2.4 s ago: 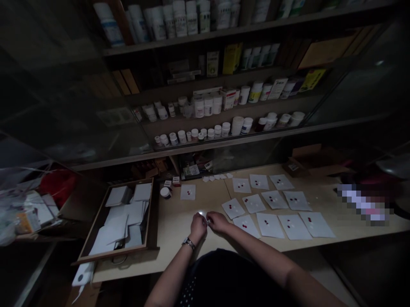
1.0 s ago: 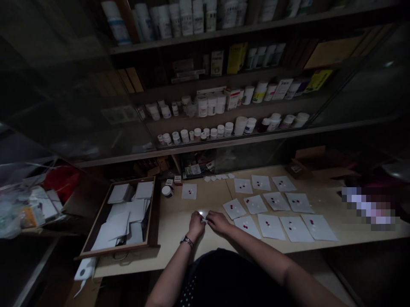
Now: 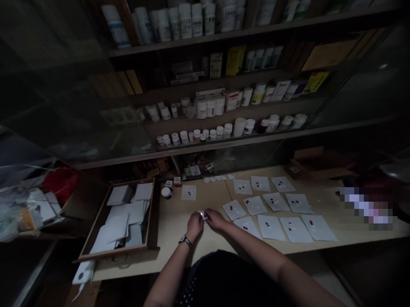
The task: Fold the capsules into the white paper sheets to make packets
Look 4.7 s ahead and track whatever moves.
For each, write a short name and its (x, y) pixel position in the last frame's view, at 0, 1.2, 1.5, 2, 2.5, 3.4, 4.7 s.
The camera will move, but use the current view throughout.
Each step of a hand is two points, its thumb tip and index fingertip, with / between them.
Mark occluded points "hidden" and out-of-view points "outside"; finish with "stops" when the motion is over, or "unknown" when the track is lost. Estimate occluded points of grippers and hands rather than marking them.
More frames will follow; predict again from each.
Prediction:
small folded white paper packet: (203, 215) (204, 216) (203, 220) (204, 219) (237, 177) stops
white paper sheet with capsules: (234, 210) (234, 210) (234, 210) (234, 210) (234, 210) (234, 210) (208, 222)
left hand: (201, 220)/(203, 221) (205, 235)/(204, 219) (199, 230)/(200, 217) (201, 231)/(207, 223) (193, 222)/(196, 218) (199, 224)/(203, 220) (203, 237)/(205, 229)
right hand: (207, 219)/(205, 218) (211, 232)/(203, 219) (211, 230)/(203, 219) (205, 223)/(202, 220) (236, 182)/(236, 182) (248, 204)/(246, 207) (218, 231)/(215, 229)

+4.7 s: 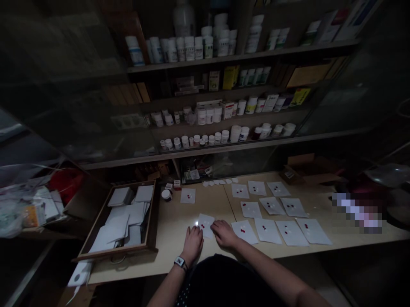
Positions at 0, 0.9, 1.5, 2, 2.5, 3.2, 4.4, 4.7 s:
left hand: (201, 239)/(204, 232) (199, 242)/(203, 231) (204, 241)/(203, 235) (201, 230)/(204, 233) (197, 227)/(200, 228) (201, 234)/(206, 222) (200, 231)/(202, 225) (199, 230)/(201, 224)
right hand: (216, 234)/(213, 232) (207, 231)/(202, 228) (211, 228)/(207, 228) (214, 231)/(211, 230) (209, 223)/(210, 225) (211, 227)/(208, 225) stops

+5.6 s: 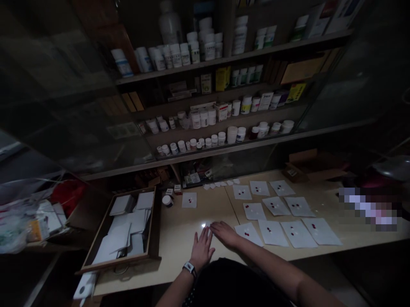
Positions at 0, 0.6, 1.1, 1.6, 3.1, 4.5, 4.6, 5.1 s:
white paper sheet with capsules: (209, 229) (213, 238) (213, 240) (213, 239) (211, 231) (211, 226) (211, 227) (213, 231)
left hand: (211, 248)/(212, 231) (212, 246)/(213, 233) (213, 248)/(215, 238) (213, 249)/(215, 251) (207, 239)/(210, 230) unknown
right hand: (217, 234)/(210, 230) (218, 248)/(211, 239) (217, 240)/(212, 238) (218, 240)/(214, 239) (215, 232)/(214, 235) (217, 237)/(211, 231) (218, 237)/(211, 231) (218, 237)/(213, 234)

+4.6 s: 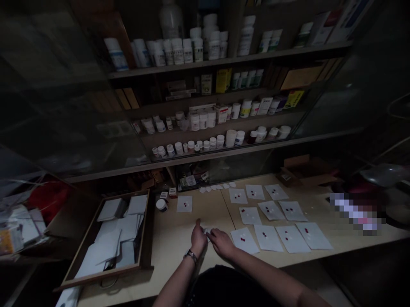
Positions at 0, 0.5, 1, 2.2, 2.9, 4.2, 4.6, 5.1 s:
white paper sheet with capsules: (207, 232) (209, 236) (207, 239) (207, 237) (208, 237) (210, 240) stops
left hand: (203, 233)/(201, 220) (204, 237)/(208, 240) (204, 248)/(208, 244) (205, 254)/(207, 246) (206, 256)/(208, 243) (213, 256)/(211, 238) (213, 257)/(211, 240) (208, 260)/(211, 247)
right hand: (213, 242)/(206, 236) (214, 243)/(208, 239) (214, 243)/(208, 239) (210, 231)/(207, 231) (206, 233)/(206, 233) (210, 236)/(209, 238) (211, 240)/(209, 241) (211, 242)/(209, 243)

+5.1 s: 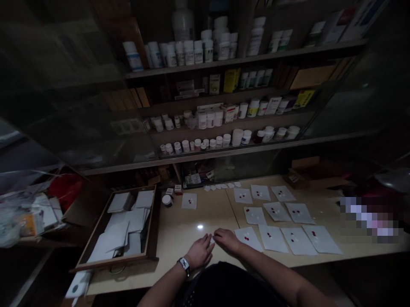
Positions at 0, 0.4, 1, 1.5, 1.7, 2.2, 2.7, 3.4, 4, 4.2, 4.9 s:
white paper sheet with capsules: (213, 239) (214, 239) (215, 240) (215, 240) (215, 240) (218, 241) (213, 236) (205, 234) (205, 238) (205, 235) (202, 233)
left hand: (212, 257)/(214, 244) (214, 257)/(215, 244) (213, 258)/(215, 243) (214, 256)/(216, 243) (214, 257)/(217, 244) (216, 258)/(217, 245) (213, 259)/(214, 245) (199, 252)/(205, 239) (197, 240)/(204, 232) (197, 237)/(203, 233) (198, 240)/(203, 239)
right hand: (215, 239)/(212, 240) (216, 241)/(214, 242) (218, 239)/(217, 240) (218, 240)/(214, 240) (220, 249)/(214, 240) (226, 250)/(220, 241) (218, 238)/(217, 236) (208, 231)/(206, 230) (208, 239)/(203, 236) (209, 238)/(203, 236) (203, 236)/(203, 238)

